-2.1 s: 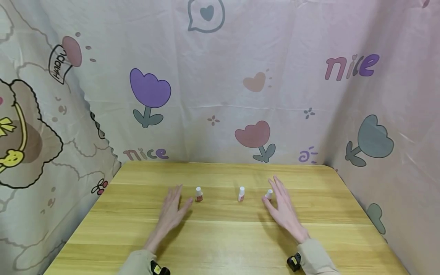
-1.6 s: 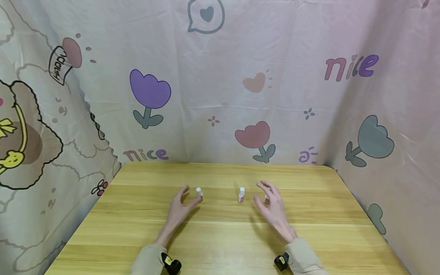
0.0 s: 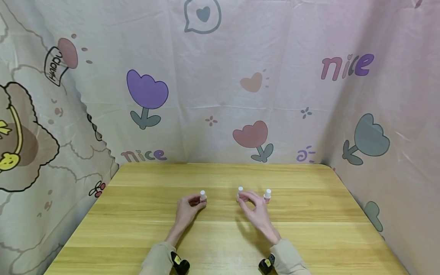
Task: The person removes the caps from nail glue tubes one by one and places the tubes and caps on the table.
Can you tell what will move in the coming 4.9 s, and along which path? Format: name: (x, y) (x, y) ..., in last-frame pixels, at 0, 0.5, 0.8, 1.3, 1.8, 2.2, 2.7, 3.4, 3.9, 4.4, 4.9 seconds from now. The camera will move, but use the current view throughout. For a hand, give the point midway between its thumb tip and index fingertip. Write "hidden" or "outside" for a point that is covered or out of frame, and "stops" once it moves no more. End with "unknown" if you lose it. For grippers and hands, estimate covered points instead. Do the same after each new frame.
small nail glue bottle with pink label: (203, 199) (209, 202) (213, 203) (218, 206) (220, 209) stops
white cap with brush: (203, 193) (209, 197) (212, 198) (218, 200) (221, 203) stops
left hand: (200, 202) (206, 206) (210, 206) (215, 210) (219, 214) stops
right hand: (234, 201) (232, 202) (230, 202) (225, 203) (220, 206) (217, 207) (215, 208) stops

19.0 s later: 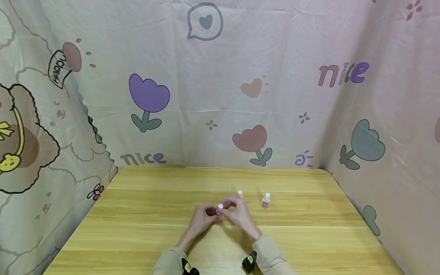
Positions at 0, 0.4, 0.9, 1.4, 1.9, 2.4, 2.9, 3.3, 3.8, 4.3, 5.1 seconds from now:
white cap with brush: (221, 206) (221, 206) (221, 206) (221, 206) (221, 205) (222, 204) (224, 202) (225, 202) (227, 201) (229, 200) (235, 198)
right hand: (214, 211) (214, 210) (214, 211) (214, 210) (216, 209) (217, 207) (218, 205) (219, 204) (222, 202) (224, 202) (232, 198)

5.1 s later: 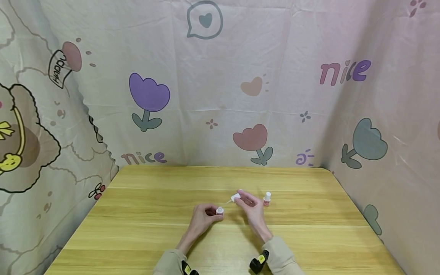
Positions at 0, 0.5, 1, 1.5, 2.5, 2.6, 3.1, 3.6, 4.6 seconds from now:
small nail glue bottle with pink label: (220, 212) (217, 211) (215, 210) (214, 210) (212, 209) (211, 209) (209, 206) (206, 204) (203, 200)
white cap with brush: (235, 197) (235, 198) (232, 199) (230, 200) (226, 201) (225, 201) (222, 201) (218, 202) (212, 199)
left hand: (218, 218) (215, 217) (213, 216) (212, 215) (209, 214) (209, 214) (206, 212) (203, 209) (200, 204)
right hand: (232, 198) (232, 199) (229, 202) (226, 202) (220, 205) (219, 205) (215, 206) (212, 207) (206, 204)

